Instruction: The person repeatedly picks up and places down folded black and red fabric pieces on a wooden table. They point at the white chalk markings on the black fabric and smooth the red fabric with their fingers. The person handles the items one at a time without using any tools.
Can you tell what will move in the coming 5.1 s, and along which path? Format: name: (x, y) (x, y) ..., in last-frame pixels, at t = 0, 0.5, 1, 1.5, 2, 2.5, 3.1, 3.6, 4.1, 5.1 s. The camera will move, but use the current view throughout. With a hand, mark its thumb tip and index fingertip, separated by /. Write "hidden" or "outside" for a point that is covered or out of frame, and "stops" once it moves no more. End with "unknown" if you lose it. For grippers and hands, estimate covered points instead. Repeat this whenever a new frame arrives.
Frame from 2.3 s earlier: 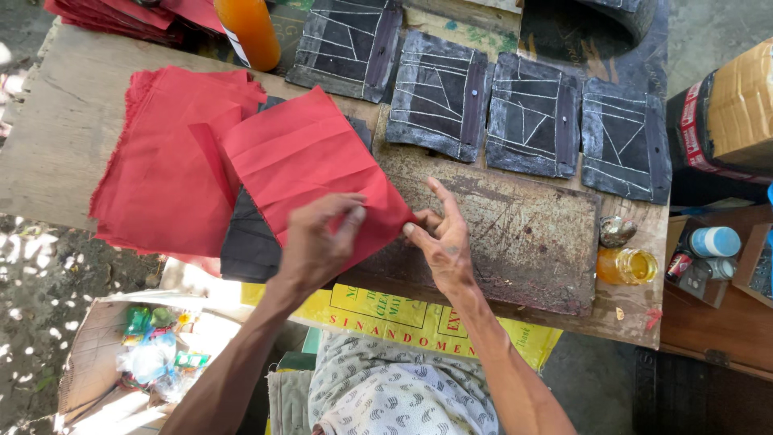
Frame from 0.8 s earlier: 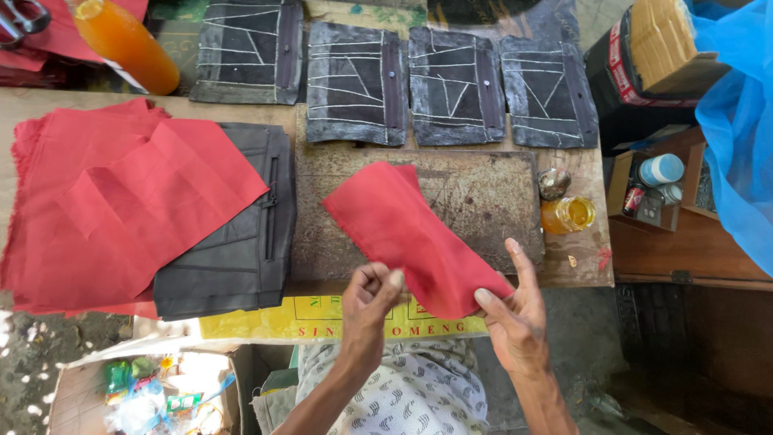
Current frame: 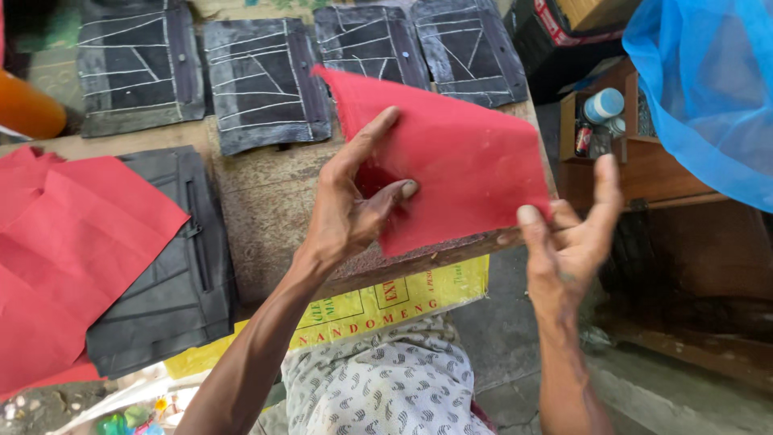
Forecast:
smooth red fabric rectangle: (444, 163) (426, 170) stops
left hand: (408, 193)/(391, 121) (412, 222)/(388, 155) (407, 231)/(391, 159) (403, 237)/(394, 165) (397, 239)/(392, 162) (399, 225)/(396, 160) (401, 209)/(385, 171) (391, 228)/(381, 170) (383, 217)/(380, 173) (378, 215)/(381, 173)
right hand: (517, 213)/(596, 163) (524, 219)/(560, 184) (540, 202)/(519, 170) (566, 195)/(540, 176) (485, 285)/(488, 224) (449, 295)/(448, 234) (481, 274)/(486, 214) (476, 278)/(481, 216) (422, 292)/(401, 238) (433, 288)/(402, 239)

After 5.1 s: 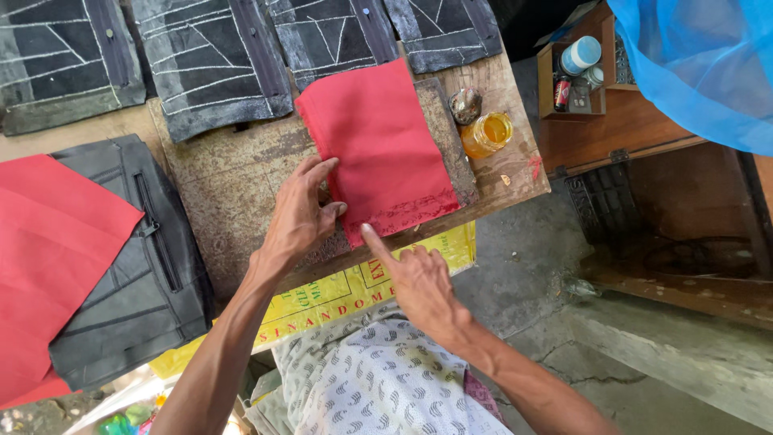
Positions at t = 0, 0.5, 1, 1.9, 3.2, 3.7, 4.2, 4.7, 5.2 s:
smooth red fabric rectangle: (378, 151) (374, 150) (373, 155) (375, 170) (339, 170) (336, 174) (370, 174) stops
left hand: (336, 206)/(333, 160) (337, 206)/(331, 157) (341, 150)/(330, 129) (329, 135)/(348, 113) (315, 233)/(293, 199) (317, 243)/(291, 199) (334, 236)/(313, 180) (325, 240)/(311, 180) (312, 216)/(303, 180)
right hand: (405, 276)/(366, 229) (448, 264)/(419, 210) (475, 255)/(445, 203) (462, 239)/(460, 198) (447, 208)/(500, 164) (423, 185)/(494, 150) (488, 190)/(548, 157) (514, 166)/(490, 135) (535, 158)/(510, 147)

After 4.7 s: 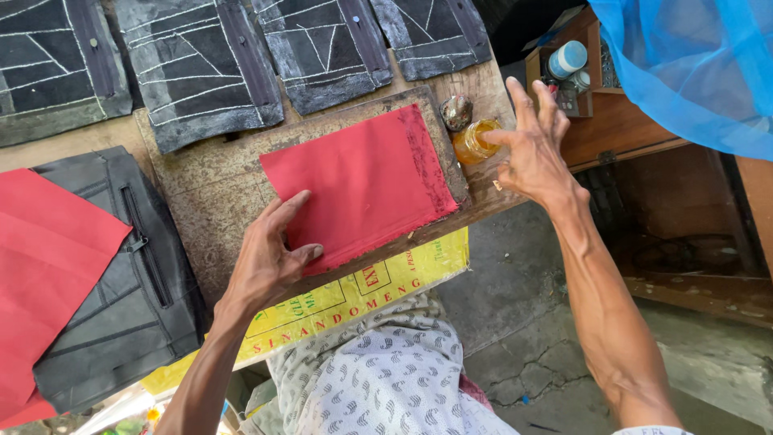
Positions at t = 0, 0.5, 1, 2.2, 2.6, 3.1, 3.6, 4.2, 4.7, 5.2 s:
smooth red fabric rectangle: (362, 186) (362, 188) (358, 181) (354, 188) (357, 185) (357, 184) (354, 187) (349, 187) (353, 199) (356, 199)
left hand: (321, 250)/(306, 191) (307, 226)/(297, 190) (300, 233)/(292, 189) (286, 228)/(281, 192) (284, 224)/(283, 190) (285, 224)/(284, 192) (284, 225)/(282, 193) (280, 225)/(276, 192) (285, 207)/(281, 178) (300, 190)/(302, 162)
right hand: (509, 171)/(484, 141) (530, 164)/(504, 153) (441, 268)/(437, 206) (416, 269)/(395, 206) (359, 285)/(317, 238) (468, 225)/(437, 194) (521, 150)/(497, 149) (419, 257)/(419, 190) (347, 307)/(310, 244) (373, 294)/(349, 231)

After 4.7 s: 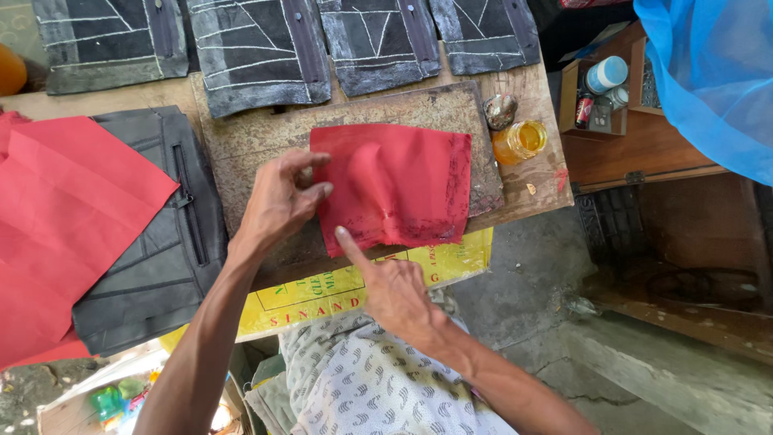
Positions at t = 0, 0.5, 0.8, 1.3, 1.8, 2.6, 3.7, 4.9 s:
smooth red fabric rectangle: (394, 187) (396, 187) (392, 187) (434, 112) (451, 72) (406, 145) stops
left hand: (328, 187)/(328, 158) (343, 173)/(348, 145) (349, 154)/(363, 149) (431, 139)/(462, 66) (473, 129)/(412, 32) (384, 214)/(378, 136) (365, 177)/(357, 132) (365, 105)/(307, 48)
right hand: (373, 293)/(346, 226) (400, 284)/(385, 218) (409, 281)/(390, 224) (557, 181)/(540, 148) (563, 161)/(542, 131) (470, 271)/(468, 204) (438, 271)/(436, 210) (559, 176)/(546, 156)

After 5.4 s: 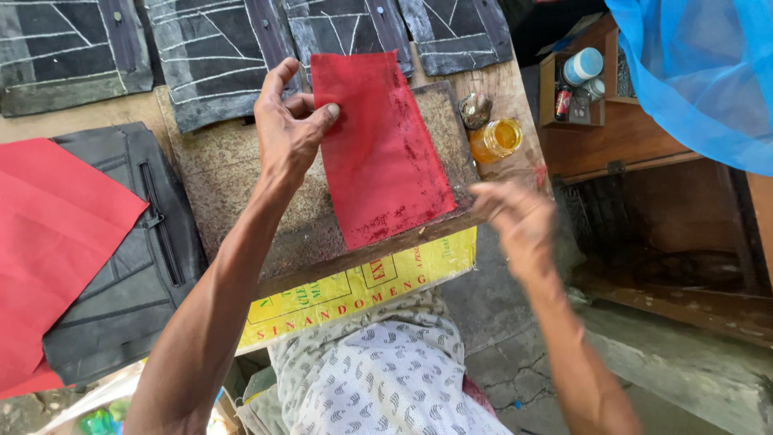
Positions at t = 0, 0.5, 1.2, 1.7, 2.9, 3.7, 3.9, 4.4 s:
smooth red fabric rectangle: (379, 147) (378, 147) (374, 147) (378, 147) (445, 82) (379, 173) (382, 176) (386, 172)
left hand: (333, 107)/(292, 58) (329, 107)/(292, 59) (311, 92)/(331, 26) (307, 100)/(346, 85) (448, 102)/(419, 11) (330, 218)/(318, 175) stops
right hand: (499, 212)/(482, 191) (416, 268)/(408, 199) (404, 270)/(377, 209) (425, 273)/(413, 212) (473, 241)/(475, 185) (466, 198)/(525, 159) (507, 185)/(547, 146) (522, 165)/(498, 140)

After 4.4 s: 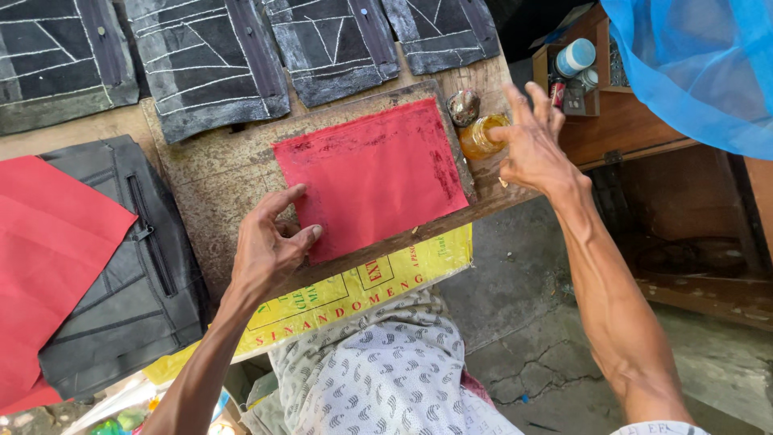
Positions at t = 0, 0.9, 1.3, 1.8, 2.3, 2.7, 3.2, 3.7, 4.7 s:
smooth red fabric rectangle: (373, 179) (373, 177) (369, 183) (368, 184) (368, 182) (367, 184) (368, 186) (368, 184) (380, 194)
left hand: (318, 231)/(302, 186) (310, 236)/(298, 181) (308, 236)/(294, 179) (305, 234)/(293, 183) (306, 233)/(294, 181) (303, 234)/(292, 184) (298, 222)/(291, 180) (309, 172)/(261, 118) (356, 188)/(405, 155)
right hand: (513, 165)/(488, 140) (452, 269)/(454, 203) (428, 276)/(438, 209) (438, 263)/(446, 201) (421, 273)/(408, 220) (453, 270)/(441, 214) (380, 288)/(338, 240) (367, 304)/(321, 257) (502, 221)/(543, 173)

